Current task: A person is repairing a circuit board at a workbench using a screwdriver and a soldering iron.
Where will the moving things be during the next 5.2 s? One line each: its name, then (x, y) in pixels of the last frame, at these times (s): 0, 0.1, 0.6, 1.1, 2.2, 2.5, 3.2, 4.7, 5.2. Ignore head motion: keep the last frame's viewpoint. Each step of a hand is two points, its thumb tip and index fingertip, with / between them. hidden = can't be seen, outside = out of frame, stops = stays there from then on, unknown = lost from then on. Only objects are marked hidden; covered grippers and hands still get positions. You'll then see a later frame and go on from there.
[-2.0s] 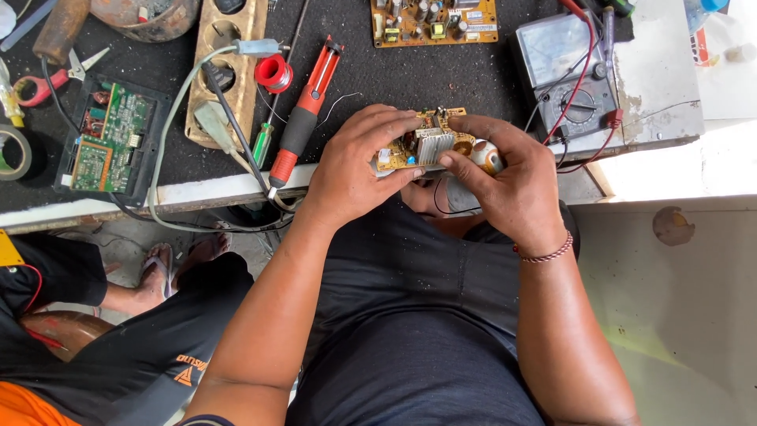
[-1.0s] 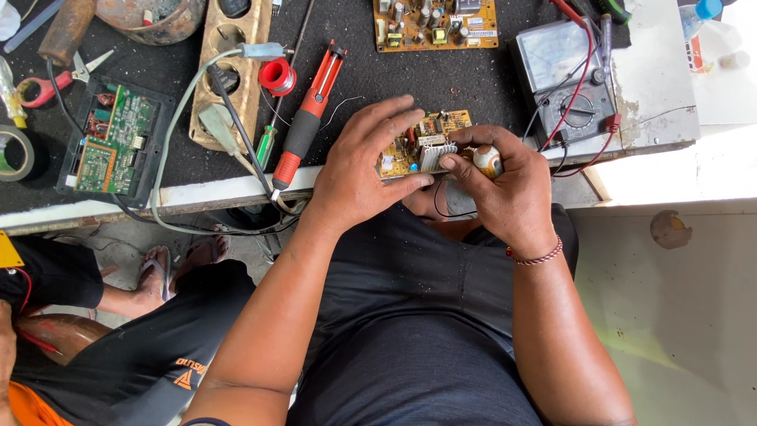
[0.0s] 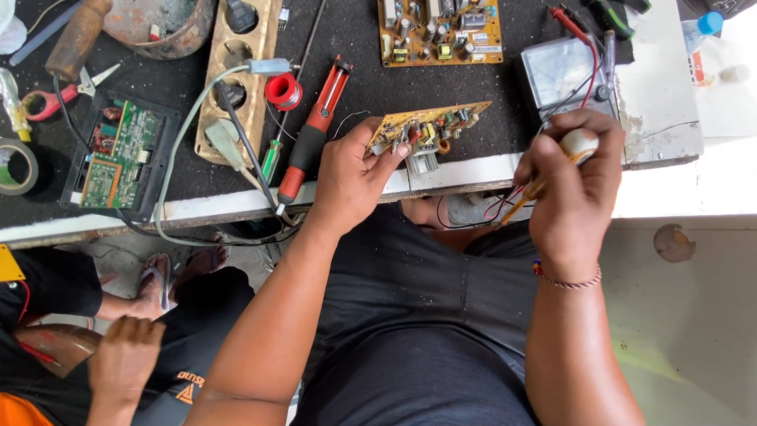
orange screwdriver with white cap: (546, 173) (549, 167) (525, 153) (501, 156) (473, 155) (472, 152) (458, 151) (417, 123) (423, 128)
left hand: (405, 147)/(402, 126) (405, 146)/(396, 117) (400, 147)/(380, 85) (405, 158)/(390, 101) (427, 177)/(392, 99) (429, 179)/(390, 99) (432, 173)/(390, 100) (426, 178)/(400, 104) (429, 176)/(397, 102)
right hand: (544, 142)/(562, 130) (557, 158)/(576, 119) (536, 140)/(580, 134) (510, 146)/(555, 138) (449, 162)/(490, 128) (452, 153)/(483, 128) (442, 154)/(455, 134) (478, 114)/(471, 131) (495, 114)/(476, 83)

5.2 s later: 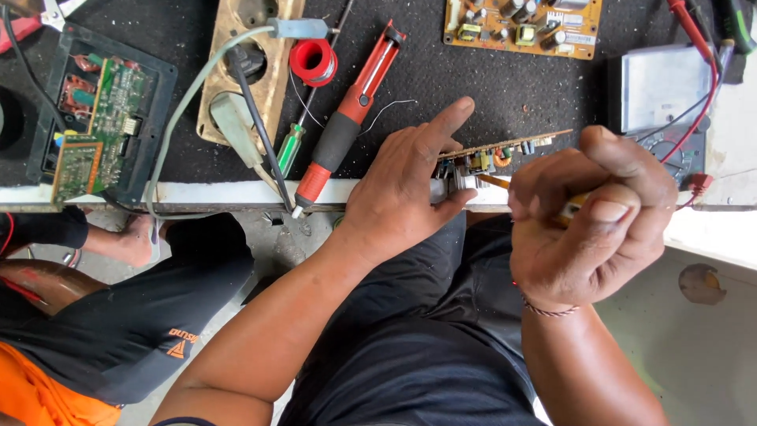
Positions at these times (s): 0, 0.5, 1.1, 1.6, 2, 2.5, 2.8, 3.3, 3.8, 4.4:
small yellow and green circuit board: (499, 153) (497, 142) (500, 145) (495, 146) (483, 149) (496, 146) (499, 145) (499, 147) (485, 145) (484, 149)
orange screwdriver with white cap: (503, 183) (484, 145) (483, 138) (491, 155) (543, 185) (489, 167) (489, 159) (495, 159) (515, 184) (524, 187)
left hand: (470, 192)/(458, 109) (473, 175)/(461, 104) (463, 183)/(460, 107) (465, 190)/(459, 106) (466, 194)/(458, 96) (463, 186)/(452, 94) (465, 187)/(451, 92) (470, 186)/(454, 92) (469, 193)/(456, 91) (467, 196)/(458, 94)
right hand: (619, 204)/(594, 141) (586, 190)/(568, 156) (581, 178)/(541, 175) (587, 190)/(550, 186) (603, 179)/(543, 159) (585, 168)/(564, 166) (586, 180)/(564, 186) (577, 183)/(552, 200) (572, 177)/(537, 164) (536, 191)/(547, 142)

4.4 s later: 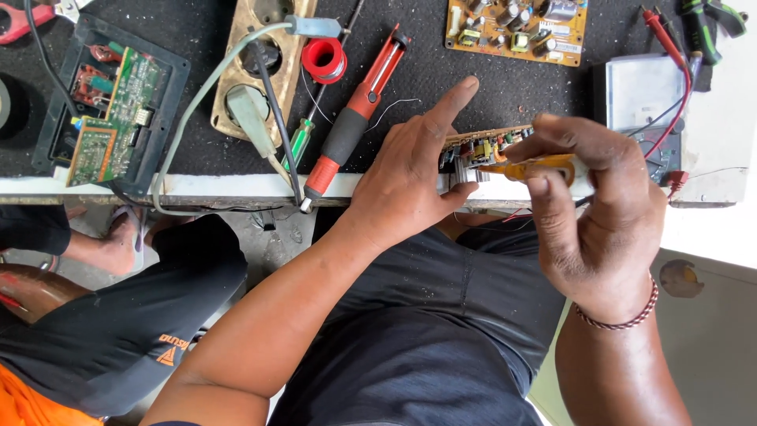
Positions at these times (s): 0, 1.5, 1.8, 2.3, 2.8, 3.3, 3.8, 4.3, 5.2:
small yellow and green circuit board: (485, 144) (474, 124) (469, 125) (469, 126) (466, 127) (510, 123) (489, 143) (486, 135) (479, 122)
orange screwdriver with white cap: (530, 169) (523, 204) (519, 200) (520, 202) (521, 200) (555, 205) (540, 229) (547, 210) (556, 114)
left hand: (467, 191)/(464, 90) (468, 159)/(445, 110) (483, 164)/(450, 105) (474, 157)/(459, 131) (469, 151)/(456, 129) (473, 158)/(455, 120) (434, 179)/(469, 125) (448, 155)/(470, 110) (429, 119)/(450, 93)
right hand: (543, 172)/(550, 129) (491, 180)/(485, 173) (486, 189)/(484, 174) (490, 187)/(483, 173) (497, 193)/(488, 175) (510, 203)/(526, 180) (501, 195)/(534, 187) (502, 191)/(565, 153) (551, 139)/(573, 88)

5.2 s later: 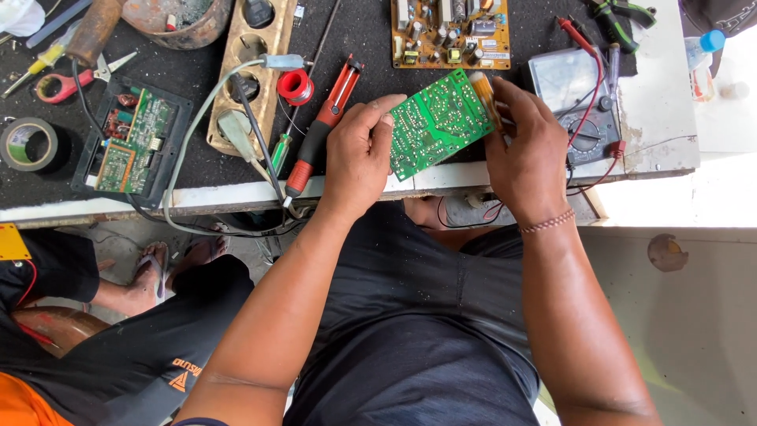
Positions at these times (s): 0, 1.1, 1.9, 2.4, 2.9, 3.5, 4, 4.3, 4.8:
small yellow and green circuit board: (435, 123) (441, 124) (439, 126) (439, 126) (439, 126) (439, 126) (443, 128) (445, 136) (438, 137)
wooden-handled soldering iron: (97, 24) (97, 24) outside outside (338, 215) (567, 151) (540, 126) (546, 131) (548, 121)
red desoldering pump: (324, 122) (324, 122) (324, 122) (324, 122) (324, 122) (324, 122) (341, 100) (371, 127) (364, 137)
left hand: (384, 119)/(399, 97) (401, 112)/(403, 95) unknown
right hand: (491, 124)/(496, 78) (508, 158)/(521, 117) (529, 190)/(536, 167) (537, 194)/(545, 173) (482, 269)/(522, 215) (491, 180)/(537, 169) (474, 150)/(523, 133) (479, 158)/(530, 142) (474, 155)/(529, 136)

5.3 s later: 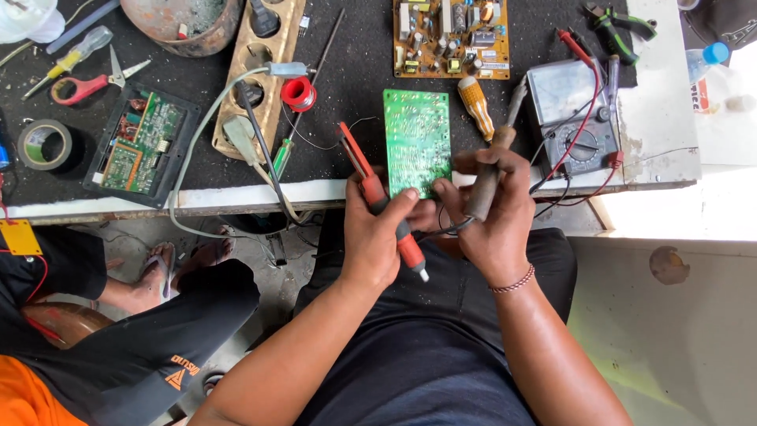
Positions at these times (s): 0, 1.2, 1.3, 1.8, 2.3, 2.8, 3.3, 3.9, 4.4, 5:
small yellow and green circuit board: (418, 142) (427, 159) (430, 161) stops
wooden-handled soldering iron: (502, 142) (488, 135) (490, 134) (529, 156) (528, 187) (520, 190) (513, 197) (493, 192) (487, 194) (485, 194)
red desoldering pump: (378, 199) (401, 203) (401, 201) (367, 128) (347, 148) (320, 132) (322, 124) (337, 114) (336, 118) (338, 130)
left hand: (412, 187)/(379, 168) (434, 223)/(415, 204) (424, 224)/(409, 206) (392, 132)/(385, 101) (320, 112)/(368, 156) (303, 104)/(334, 127) (300, 94)/(326, 102) (351, 112)/(329, 89) (353, 117)/(330, 93) (355, 122)/(346, 96)
right hand: (435, 184)/(487, 159) (442, 198)/(466, 159) (447, 195)/(467, 158) (451, 224)/(501, 181) (536, 256)/(548, 195) (545, 245)/(546, 195) (544, 236)/(536, 203) (512, 222)/(515, 190) (498, 226)/(503, 198) (495, 227)/(501, 196)

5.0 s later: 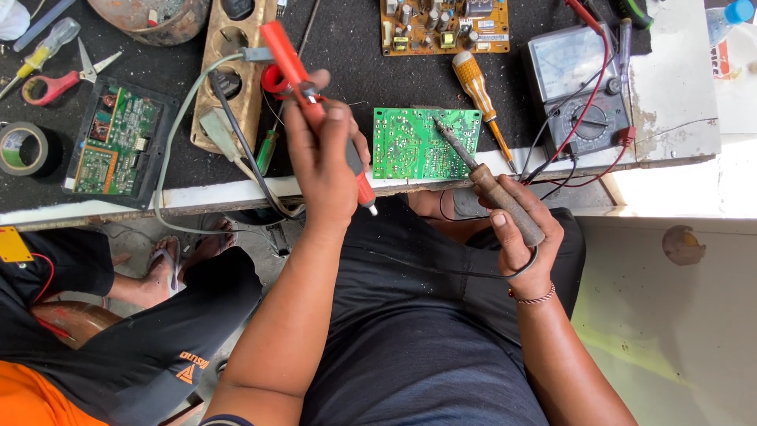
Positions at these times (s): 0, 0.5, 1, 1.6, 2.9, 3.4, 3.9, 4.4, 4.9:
wooden-handled soldering iron: (484, 179) (486, 179) (486, 179) (486, 171) (487, 171) (485, 169) (484, 171) (524, 164) (525, 165)
red desoldering pump: (319, 118) (349, 123) (352, 119) (353, 119) (353, 120) (353, 120) (353, 119) (345, 127) hidden
left hand: (337, 110)/(326, 80) (385, 128)/(361, 93) (385, 124)/(369, 92) (382, 125)/(370, 95) (383, 125)/(370, 92) (384, 124)/(370, 92) (384, 125)/(371, 94) (379, 126)/(361, 98) outside
right hand: (496, 214)/(502, 181) (500, 212)/(505, 179) (505, 214)/(513, 181) (511, 204)/(512, 175) (508, 201)/(509, 174) (505, 201)/(506, 174) (502, 202)/(505, 175) (537, 207)/(549, 170) (542, 212)/(553, 176)

